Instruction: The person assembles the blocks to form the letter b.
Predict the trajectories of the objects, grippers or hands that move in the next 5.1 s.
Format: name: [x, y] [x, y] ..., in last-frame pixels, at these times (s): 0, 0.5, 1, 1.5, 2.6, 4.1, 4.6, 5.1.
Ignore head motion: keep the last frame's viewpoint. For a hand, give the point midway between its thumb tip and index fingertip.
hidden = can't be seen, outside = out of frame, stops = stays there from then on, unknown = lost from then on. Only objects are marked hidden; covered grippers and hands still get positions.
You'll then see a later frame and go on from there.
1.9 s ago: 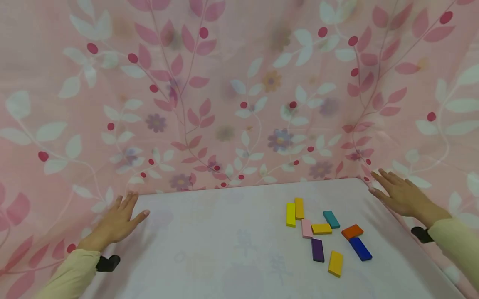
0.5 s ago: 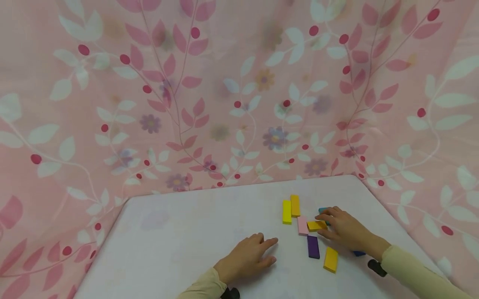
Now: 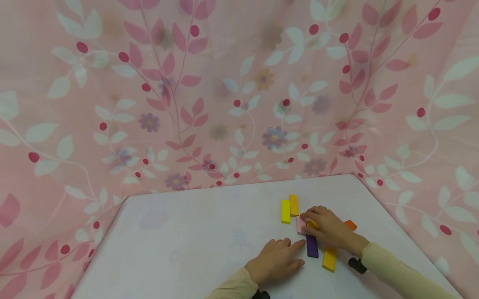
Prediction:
purple block: [312, 247] [312, 247] [314, 247] [310, 249] [280, 259] [247, 262] stops
pink block: [300, 225] [300, 225] [300, 224] [300, 225] [275, 238] [241, 241] stops
left hand: [304, 256] [309, 249] [316, 247] [314, 250] [282, 261] [248, 262] [245, 261] [244, 260]
right hand: [300, 225] [298, 226] [298, 225] [298, 225] [272, 240] [238, 243] stops

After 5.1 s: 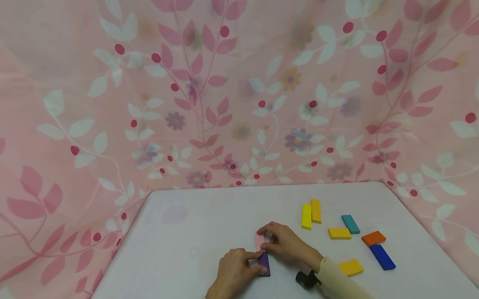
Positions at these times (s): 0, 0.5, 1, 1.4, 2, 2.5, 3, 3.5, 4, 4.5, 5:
bright yellow block: [306, 217] [306, 217] [306, 217] [306, 217] [306, 217] [306, 217] [306, 217] [306, 217] [304, 217] [295, 211] [278, 209]
right hand: [258, 242] [259, 242] [259, 242] [259, 242] [258, 243] [270, 225] [301, 211] [303, 215] [302, 217] [294, 212] [277, 209]

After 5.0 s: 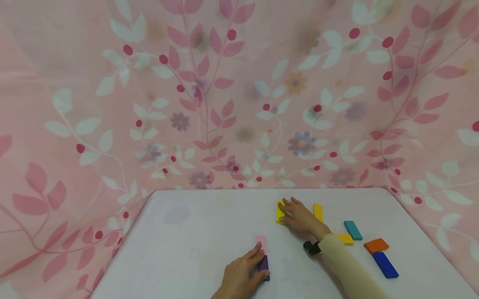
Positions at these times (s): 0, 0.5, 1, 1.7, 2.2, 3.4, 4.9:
bright yellow block: [280, 213] [267, 213] [260, 221] stops
right hand: [278, 213] [265, 214] [258, 223] [257, 226] [257, 226] [257, 226] [304, 210]

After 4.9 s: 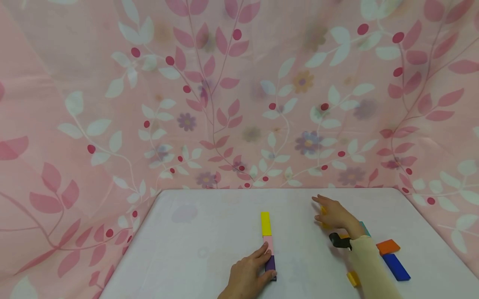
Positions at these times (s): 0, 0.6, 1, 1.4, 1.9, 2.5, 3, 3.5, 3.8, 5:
golden yellow block: [324, 213] [326, 216] [321, 213] [309, 211] [287, 207] [276, 204] [270, 201] [264, 202] stops
right hand: [312, 210] [325, 214] [321, 215] [309, 213] [286, 209] [275, 205] [269, 202] [264, 203] stops

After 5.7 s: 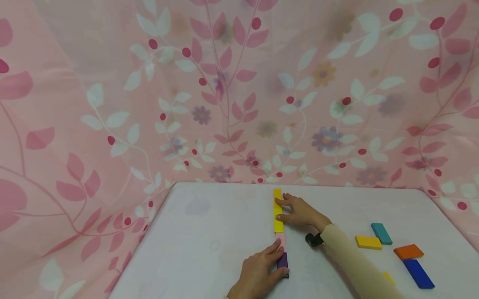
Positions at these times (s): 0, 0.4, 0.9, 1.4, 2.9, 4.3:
golden yellow block: [368, 243] [368, 243] [368, 243] [368, 243] [368, 242] [347, 232]
right hand: [275, 210] [276, 210] [276, 210] [281, 208] [362, 243] [348, 235]

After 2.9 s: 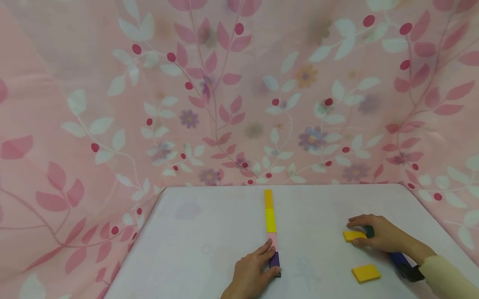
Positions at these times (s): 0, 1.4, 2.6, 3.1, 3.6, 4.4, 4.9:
golden yellow block: [354, 236] [334, 228] [298, 219] [290, 219] [286, 220] stops
right hand: [349, 237] [336, 230] [300, 220] [291, 220] [287, 220] stops

